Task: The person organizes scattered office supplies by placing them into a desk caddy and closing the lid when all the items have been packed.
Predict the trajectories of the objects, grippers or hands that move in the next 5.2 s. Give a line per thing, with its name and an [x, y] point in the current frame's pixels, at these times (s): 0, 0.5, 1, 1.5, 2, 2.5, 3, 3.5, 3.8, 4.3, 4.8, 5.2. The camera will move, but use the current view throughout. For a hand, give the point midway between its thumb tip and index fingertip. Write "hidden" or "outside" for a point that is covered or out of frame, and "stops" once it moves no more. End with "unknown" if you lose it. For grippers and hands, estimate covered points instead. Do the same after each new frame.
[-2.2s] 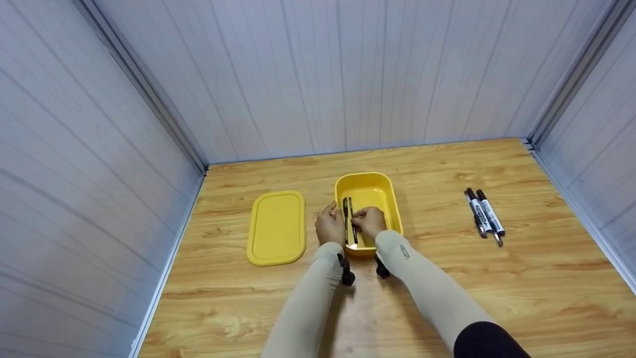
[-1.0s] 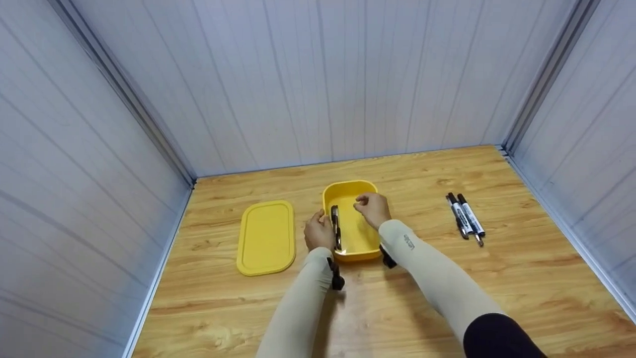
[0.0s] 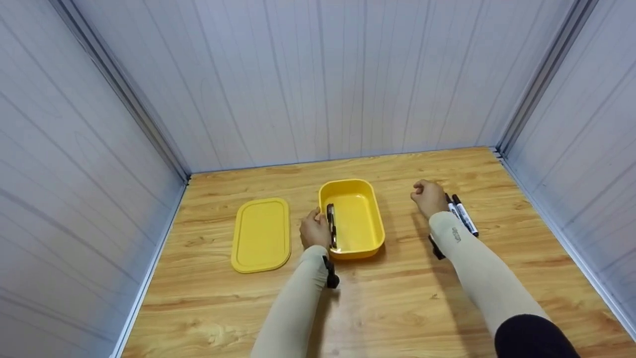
clear and black pen: hidden hidden [452, 219] [452, 219] [450, 217] [450, 215] [446, 213] [445, 212] [445, 210] [441, 205] stops
right hand: [410, 188] [439, 194] [454, 202] [449, 212] [443, 215] [444, 217] [442, 220] [440, 220] [439, 215] [435, 207] [434, 201] [432, 202]

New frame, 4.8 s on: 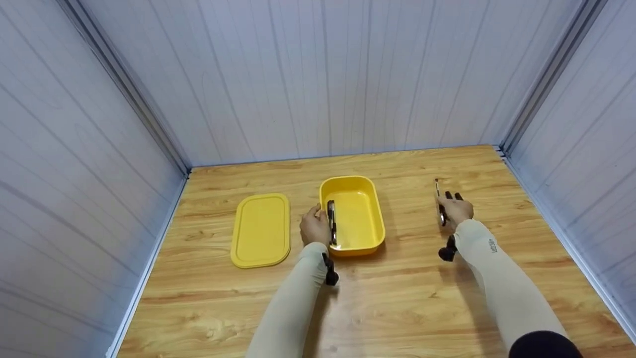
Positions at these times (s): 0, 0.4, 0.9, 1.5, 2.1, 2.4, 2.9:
clear and black pen: [440, 203] [439, 203] [434, 202] [427, 202] [414, 204] [409, 204] [401, 204]
right hand: [435, 200] [434, 200] [431, 201] [423, 200] [411, 202] [405, 202] [399, 202]

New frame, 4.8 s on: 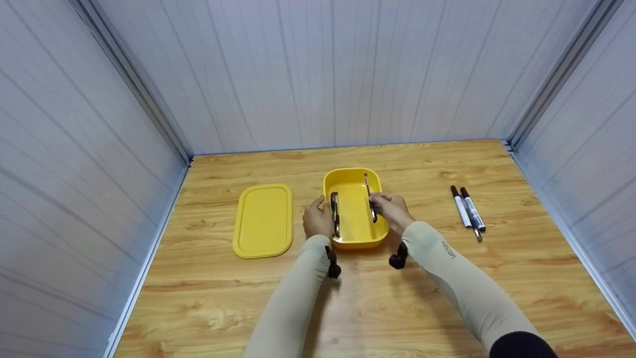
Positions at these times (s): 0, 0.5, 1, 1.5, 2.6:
clear and black pen: [370, 198] [363, 198] [354, 204] [350, 206] [342, 216]
right hand: [368, 194] [360, 194] [350, 201] [347, 202] [338, 214]

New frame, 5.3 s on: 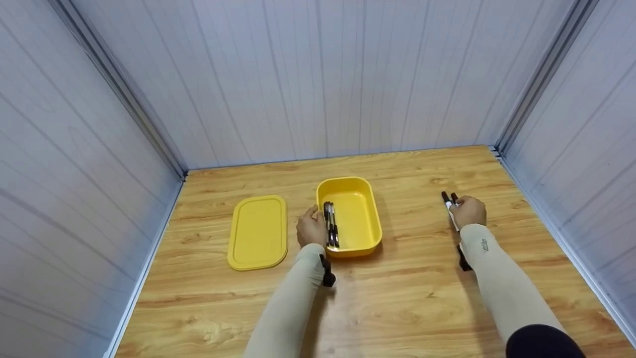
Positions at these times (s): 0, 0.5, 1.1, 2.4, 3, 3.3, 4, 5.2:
white marker with black cap: [452, 212] [452, 211] [450, 211] [442, 198] [437, 196] [431, 195] [409, 195] [378, 201]
right hand: [449, 203] [448, 210] [445, 210] [442, 197] [437, 195] [428, 196] [408, 195] [376, 202]

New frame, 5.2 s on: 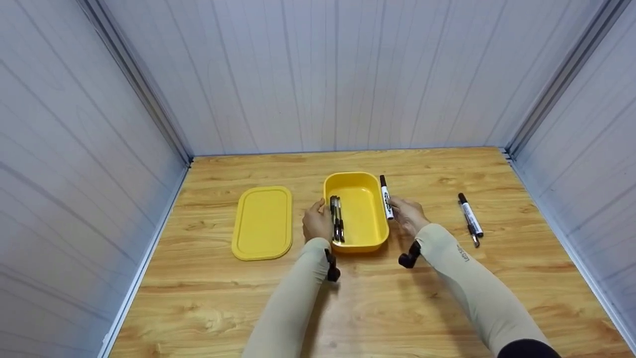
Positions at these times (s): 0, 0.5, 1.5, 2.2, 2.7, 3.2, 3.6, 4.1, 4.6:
white marker with black cap: [387, 198] [381, 199] [364, 201] [353, 204] [350, 211] [347, 215] stops
right hand: [384, 199] [379, 198] [361, 200] [351, 205] [347, 211] [344, 216] [344, 217] [345, 208] [364, 195]

